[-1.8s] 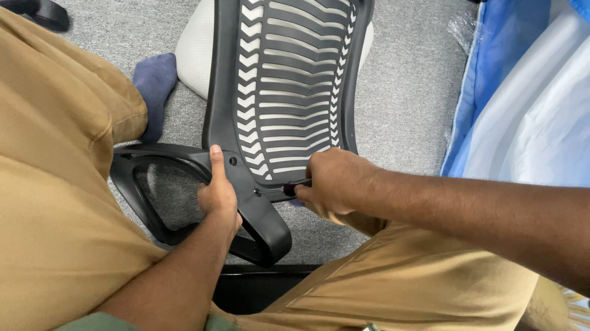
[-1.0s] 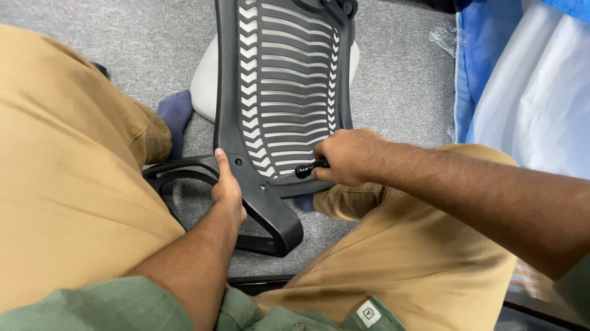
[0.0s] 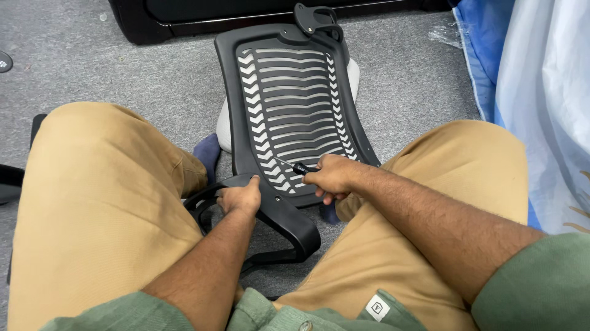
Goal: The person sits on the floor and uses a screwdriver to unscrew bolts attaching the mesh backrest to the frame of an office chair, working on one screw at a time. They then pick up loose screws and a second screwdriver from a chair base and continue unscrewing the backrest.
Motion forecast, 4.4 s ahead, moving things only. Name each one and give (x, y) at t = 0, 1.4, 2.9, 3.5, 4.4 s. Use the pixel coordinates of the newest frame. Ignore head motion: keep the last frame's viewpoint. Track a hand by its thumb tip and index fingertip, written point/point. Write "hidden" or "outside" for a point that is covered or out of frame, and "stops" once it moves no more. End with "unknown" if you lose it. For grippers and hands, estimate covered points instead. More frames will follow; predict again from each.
black-handled screwdriver: (302, 169) (289, 171) (291, 187) (292, 183) (287, 176)
left hand: (257, 178)/(221, 193) (295, 162)/(297, 185) (302, 182)/(302, 205) (299, 186)/(292, 191) (296, 183)/(286, 195)
right hand: (307, 179)/(319, 179) (286, 185)/(285, 193) (294, 201)/(286, 208) (294, 205)/(284, 203) (293, 202)/(278, 202)

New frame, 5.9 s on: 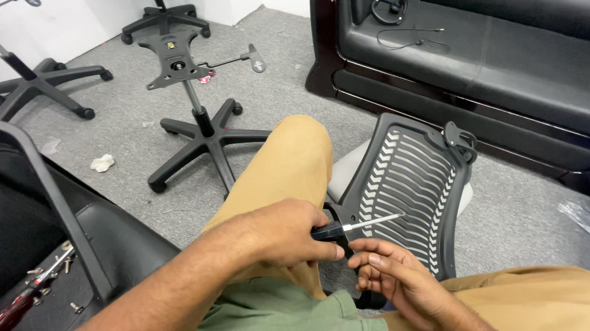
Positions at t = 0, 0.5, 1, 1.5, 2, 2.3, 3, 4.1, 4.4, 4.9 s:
black-handled screwdriver: (332, 231) (247, 250) (200, 267) (126, 300) (88, 318) (87, 319) (83, 306) (262, 256) (334, 261) (397, 261)
red and black screwdriver: (30, 291) (30, 291) (30, 291) (30, 291) (30, 291) (51, 315) (21, 311) (195, 229) (303, 224) (396, 232)
left hand: (338, 256)/(319, 251) (258, 279)/(237, 266) (209, 291)/(198, 295) (140, 321)/(137, 315) (71, 309)/(84, 307) (67, 329)/(37, 313) outside/(7, 315) (178, 237)/(205, 240) (287, 231)/(305, 227) (380, 237)/(389, 242)
right hand: (375, 256)/(353, 246) (336, 256)/(315, 246) (259, 251)/(238, 244) (154, 267)/(146, 274) (128, 274)/(120, 285) (122, 281)/(115, 291) (130, 258)/(120, 273) (323, 214)/(298, 231) (392, 225)/(367, 240) (452, 232)/(426, 241)

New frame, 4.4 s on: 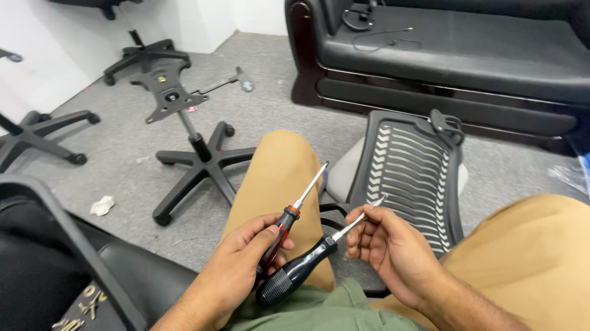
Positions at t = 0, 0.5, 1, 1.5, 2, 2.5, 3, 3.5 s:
black-handled screwdriver: (323, 248) (381, 239) (411, 241) (430, 236) (430, 238) (405, 239) (393, 236) (387, 228)
red and black screwdriver: (288, 219) (395, 200) (436, 196) (460, 186) (473, 193) (464, 200) (459, 189) (456, 198)
left hand: (275, 228)/(292, 222) (363, 220)/(374, 224) (409, 221)/(412, 222) (424, 227)/(416, 204) (441, 258)/(412, 197) (416, 256)/(391, 224) (392, 234)/(396, 231) (401, 232)/(390, 228)
right hand: (370, 206)/(349, 224) (426, 204)/(404, 216) (438, 213)/(424, 217) (420, 206)/(412, 204) (426, 209)/(412, 222) (435, 210)/(422, 219) (423, 212)/(424, 216) (436, 214)/(445, 232)

